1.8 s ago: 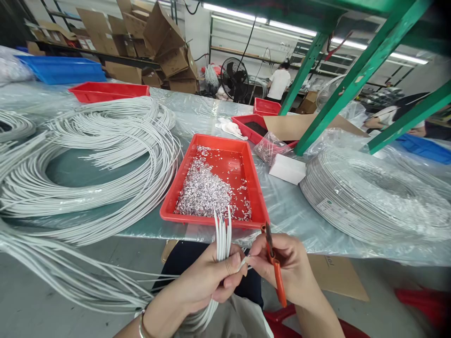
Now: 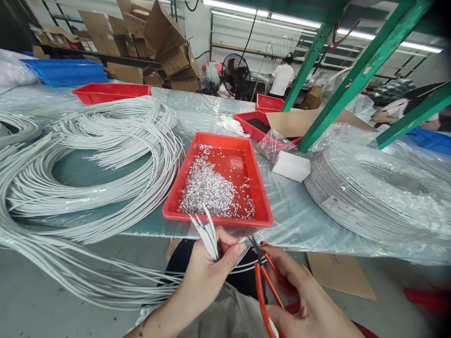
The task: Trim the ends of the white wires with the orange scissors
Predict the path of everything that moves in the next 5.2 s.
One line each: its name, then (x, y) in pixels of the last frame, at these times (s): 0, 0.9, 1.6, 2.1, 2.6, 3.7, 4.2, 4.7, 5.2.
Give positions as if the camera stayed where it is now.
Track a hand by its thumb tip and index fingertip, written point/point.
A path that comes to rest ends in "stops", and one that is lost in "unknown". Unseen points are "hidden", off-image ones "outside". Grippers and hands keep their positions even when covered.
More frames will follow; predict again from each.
orange-handled scissors: (265, 272) (263, 275) (287, 258) (291, 262) (285, 261) (271, 233) (270, 264) (269, 279) (271, 280)
bundle of white wires: (214, 257) (215, 258) (227, 269) (228, 263) (223, 262) (218, 260) (208, 263) (212, 264) (213, 264)
left hand: (242, 244)/(236, 255) (244, 244)/(237, 256) (257, 266)/(251, 290) (256, 266)/(251, 286) (249, 250)/(247, 259) (240, 254)/(241, 259) (236, 248)/(237, 251) (238, 253)/(241, 257) (237, 252)/(242, 256)
right hand: (268, 297)/(261, 244) (269, 311)/(256, 252) (260, 274)/(262, 268) (257, 273)/(263, 271) (247, 260)/(258, 264) (249, 246)/(258, 215) (267, 294)/(261, 236) (275, 302)/(258, 255) (277, 299)/(259, 255)

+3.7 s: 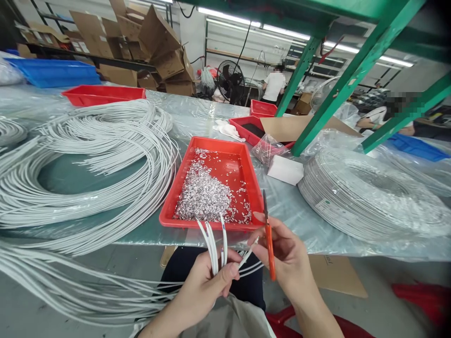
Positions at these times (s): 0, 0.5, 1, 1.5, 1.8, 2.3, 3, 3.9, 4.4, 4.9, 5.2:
orange-handled scissors: (269, 238) (269, 270) (268, 285) (270, 285) (272, 285) (272, 284) (279, 270) (276, 252) (253, 230) (258, 247) (264, 256)
bundle of white wires: (218, 268) (208, 271) (211, 272) (212, 272) (213, 272) (212, 271) (217, 273) (215, 264) (223, 265) (216, 273) (212, 271)
left hand: (239, 261)/(240, 266) (235, 255)/(236, 257) (237, 260)/(240, 263) (236, 259)/(241, 262) (237, 260)/(241, 262) (241, 264)/(238, 261) (243, 263)/(237, 285) (237, 252)/(239, 256) (234, 268)/(241, 265) (246, 269)/(238, 275) (237, 256)/(238, 260)
right hand: (248, 252)/(256, 220) (267, 300)/(259, 242) (275, 307)/(257, 260) (277, 305)/(258, 261) (279, 305)/(259, 261) (281, 300)/(262, 260) (251, 277)/(254, 265) (247, 255)/(259, 265) (242, 243)/(242, 213) (241, 266)/(243, 227) (258, 281)/(251, 231)

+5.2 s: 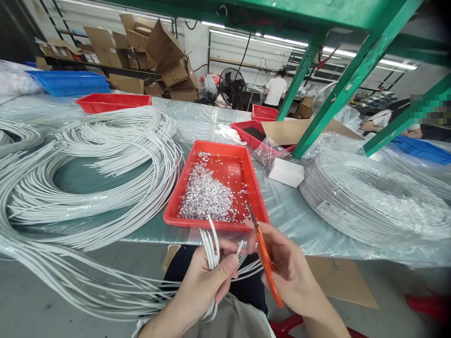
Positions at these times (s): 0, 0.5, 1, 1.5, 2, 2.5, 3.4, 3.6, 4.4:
orange-handled scissors: (263, 252) (272, 283) (276, 286) (284, 280) (274, 273) (274, 276) (287, 273) (280, 273) (275, 249)
bundle of white wires: (214, 266) (208, 268) (208, 269) (208, 268) (218, 273) (218, 277) (225, 273) (217, 264) (216, 273)
left hand: (237, 251)/(239, 257) (234, 254)/(240, 258) (235, 259)/(237, 276) (233, 256)/(239, 272) (245, 261)/(252, 273) (244, 265)/(255, 272) (249, 268)/(247, 288) (241, 248)/(241, 259) (237, 266)/(242, 272)
right hand: (256, 275)/(250, 229) (283, 300)/(260, 258) (286, 295)/(261, 259) (281, 287)/(263, 258) (248, 262)/(253, 267) (254, 269)/(262, 284) (255, 277)/(260, 278) (246, 264)/(257, 273) (265, 255)/(264, 226)

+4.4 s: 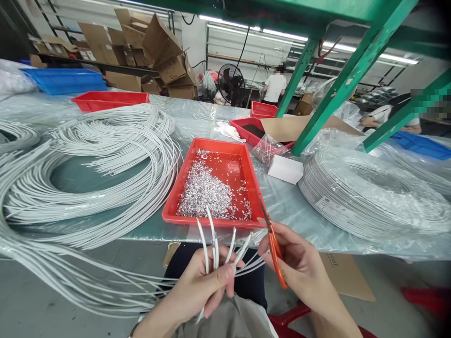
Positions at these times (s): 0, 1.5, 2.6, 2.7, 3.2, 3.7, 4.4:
orange-handled scissors: (273, 244) (272, 281) (265, 265) (267, 262) (266, 257) (261, 195) (268, 241)
bundle of white wires: (214, 269) (210, 265) (216, 266) (217, 265) (218, 258) (213, 252) (205, 260)
left hand: (234, 262)/(240, 268) (241, 259)/(235, 264) (241, 250)/(241, 270) (242, 250)/(242, 270) (241, 249)/(236, 261) (233, 244)/(235, 252) (219, 247)/(224, 253)
right hand: (262, 251)/(262, 222) (280, 294)/(257, 254) (240, 258)/(246, 258) (241, 256)/(247, 258) (238, 249)/(248, 259) (246, 203)/(249, 199) (261, 246)/(255, 222)

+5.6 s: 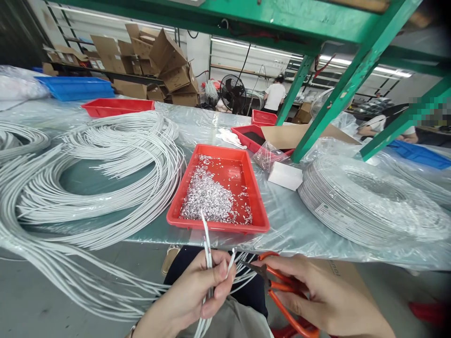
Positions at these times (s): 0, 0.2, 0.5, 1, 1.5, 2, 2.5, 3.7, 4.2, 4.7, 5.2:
orange-handled scissors: (277, 284) (282, 274) (272, 281) (263, 259) (264, 230) (259, 227) (260, 273) (267, 274) (271, 255) (260, 265) (264, 265)
bundle of white wires: (210, 273) (214, 275) (233, 296) (231, 283) (211, 249) (205, 254) (203, 260) (208, 263) (213, 261) (215, 263) (213, 264)
left hand: (235, 258)/(227, 282) (240, 263)/(234, 288) (250, 319)/(236, 324) (238, 299)/(230, 309) (228, 234)/(227, 244) (224, 244)/(224, 250) (230, 244)/(219, 255) (230, 251)/(229, 266) (233, 248)/(231, 250) (240, 255)/(235, 258) (234, 256)/(234, 261)
right hand: (277, 291)/(257, 273) (257, 282)/(245, 262) (252, 312)/(254, 310) (246, 290)/(247, 281) (239, 226)/(246, 230) (249, 239)/(244, 215) (261, 290)/(245, 250) (273, 277)/(249, 257) (252, 256)/(253, 251) (239, 253)/(240, 256) (236, 256)/(238, 262)

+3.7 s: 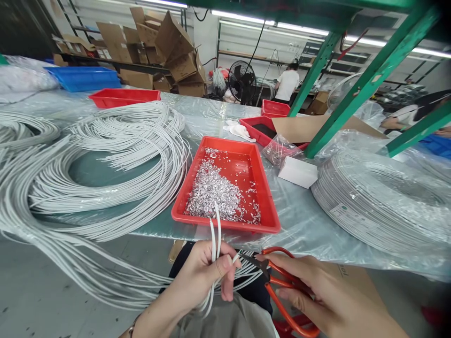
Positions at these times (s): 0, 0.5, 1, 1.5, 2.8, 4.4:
orange-handled scissors: (278, 281) (284, 260) (271, 271) (276, 271) (279, 244) (269, 216)
bundle of white wires: (214, 266) (219, 263) (222, 265) (220, 266) (219, 261) (210, 249)
left hand: (238, 255)/(236, 269) (241, 251)/(238, 252) (249, 259)/(243, 261) (241, 259)/(242, 264) (243, 251)/(239, 252) (220, 250)/(230, 247)
right hand: (285, 284)/(259, 261) (262, 259)/(263, 254) (248, 256)/(248, 259) (244, 260)/(247, 265) (249, 243)/(254, 240) (258, 225)/(257, 205)

